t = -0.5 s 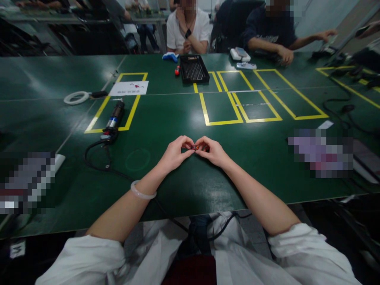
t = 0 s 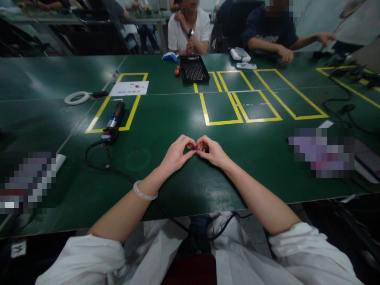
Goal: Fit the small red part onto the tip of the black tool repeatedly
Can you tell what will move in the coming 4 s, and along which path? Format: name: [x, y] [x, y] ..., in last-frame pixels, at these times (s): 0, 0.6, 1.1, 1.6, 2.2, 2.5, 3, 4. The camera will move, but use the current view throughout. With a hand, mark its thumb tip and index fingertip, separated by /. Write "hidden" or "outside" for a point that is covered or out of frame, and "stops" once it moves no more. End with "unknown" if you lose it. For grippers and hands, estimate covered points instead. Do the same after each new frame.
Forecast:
black corded electric screwdriver: [114, 120] [114, 120] [114, 120] [117, 120] [164, 124] [192, 131] [196, 133] [159, 125]
small red part: [196, 148] [196, 147] [194, 147] [193, 148] [195, 146] [196, 147] [196, 148] [157, 139]
left hand: [195, 150]/[196, 149] [195, 150]/[195, 147] [133, 129]/[117, 118] [126, 137]/[116, 131] [170, 143]/[162, 131] [192, 152]/[190, 135] [194, 155]/[193, 137] [161, 140]/[154, 127]
right hand: [197, 152]/[196, 148] [196, 150]/[196, 145] [196, 151]/[197, 147] [196, 151]/[196, 147] [197, 149]/[197, 145] [198, 149]/[200, 147] [198, 149]/[197, 150] [200, 146]/[199, 146]

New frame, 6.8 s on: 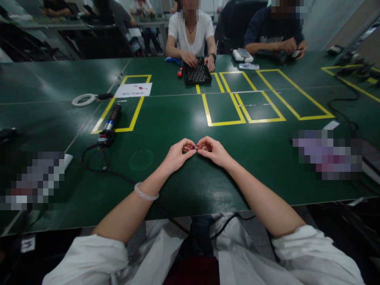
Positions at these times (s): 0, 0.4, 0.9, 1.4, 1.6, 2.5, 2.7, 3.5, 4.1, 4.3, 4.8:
black corded electric screwdriver: [111, 123] [111, 123] [111, 123] [111, 123] [111, 123] [113, 123] [121, 124] [198, 135] [198, 135] [197, 135] [187, 131]
small red part: [197, 147] [197, 148] [197, 149] [197, 148] [198, 147] [197, 149] [196, 149] [200, 149] [198, 149] [198, 150] [182, 147]
left hand: [197, 151]/[196, 147] [198, 151]/[196, 148] [197, 152]/[196, 148] [197, 151]/[197, 148] [196, 148]/[196, 146] [123, 140]/[111, 134] [134, 138]/[121, 132] [194, 157]/[195, 139] [197, 157]/[195, 138] [198, 153]/[193, 136] [185, 148]/[181, 132]

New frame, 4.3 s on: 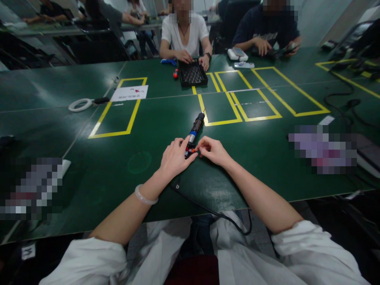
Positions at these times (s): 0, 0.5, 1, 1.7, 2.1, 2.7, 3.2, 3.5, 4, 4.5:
black corded electric screwdriver: [193, 135] [183, 132] [125, 126] [110, 128] stops
small red part: [195, 150] [179, 148] [123, 139] [112, 140] [140, 128] [191, 152] stops
left hand: [195, 154]/[190, 137] [182, 149]/[178, 133] [129, 140]/[118, 131] [118, 141]/[108, 140] [142, 134]/[141, 129] [192, 151]/[190, 152] [191, 151]/[191, 152] [193, 153]/[191, 151] [192, 155]/[192, 151] [191, 154]/[191, 148]
right hand: [200, 151]/[198, 149] [201, 152]/[196, 150] [200, 152]/[197, 151] [198, 152]/[196, 151] [198, 152]/[195, 151] [193, 157]/[192, 151] stops

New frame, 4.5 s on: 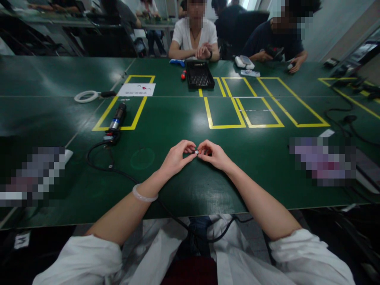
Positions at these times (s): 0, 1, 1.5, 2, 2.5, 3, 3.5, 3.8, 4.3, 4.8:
black corded electric screwdriver: [116, 123] [116, 123] [116, 123] [116, 123] [120, 123] [171, 127] [196, 134] [196, 135] [197, 135] [191, 130]
small red part: [197, 152] [198, 152] [196, 150] [196, 150] [196, 150] [198, 148] [199, 149] [199, 149] [199, 149] [189, 146]
left hand: [196, 155]/[196, 149] [198, 157]/[198, 153] [196, 155]/[195, 152] [130, 127]/[116, 119] [130, 136]/[118, 130] [176, 143]/[170, 130] [197, 156]/[195, 136] [197, 155]/[194, 136] [200, 153]/[194, 135] [191, 147]/[186, 131]
right hand: [198, 156]/[199, 152] [198, 158]/[198, 153] [198, 155]/[197, 151] [198, 154]/[198, 149] [198, 154]/[198, 150] [200, 151]/[200, 147] stops

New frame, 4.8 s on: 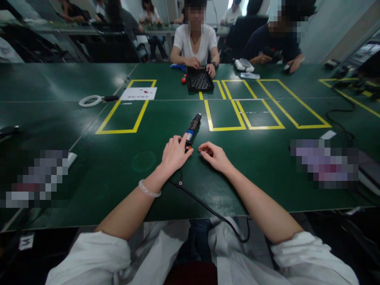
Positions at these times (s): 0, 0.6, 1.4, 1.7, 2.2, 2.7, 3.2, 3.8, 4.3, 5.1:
black corded electric screwdriver: [191, 133] [130, 121] [116, 123] stops
small red part: [189, 148] [129, 133] [112, 130] [158, 129] [195, 154] [197, 152] stops
left hand: [191, 149]/[187, 134] [135, 133]/[126, 126] [117, 131]/[110, 129] [158, 131]/[158, 129] [197, 152]/[196, 152] [199, 155]/[196, 152] stops

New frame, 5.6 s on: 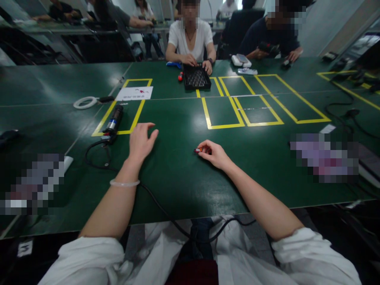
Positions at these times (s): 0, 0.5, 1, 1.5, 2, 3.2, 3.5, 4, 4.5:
black corded electric screwdriver: [113, 123] [133, 125] [151, 127] [193, 139] [193, 139] [155, 128] [125, 125] [117, 125] [118, 124]
small red part: [197, 150] [196, 150] [198, 149] [199, 151] [198, 152] [157, 142] [126, 137] [120, 135] [115, 131]

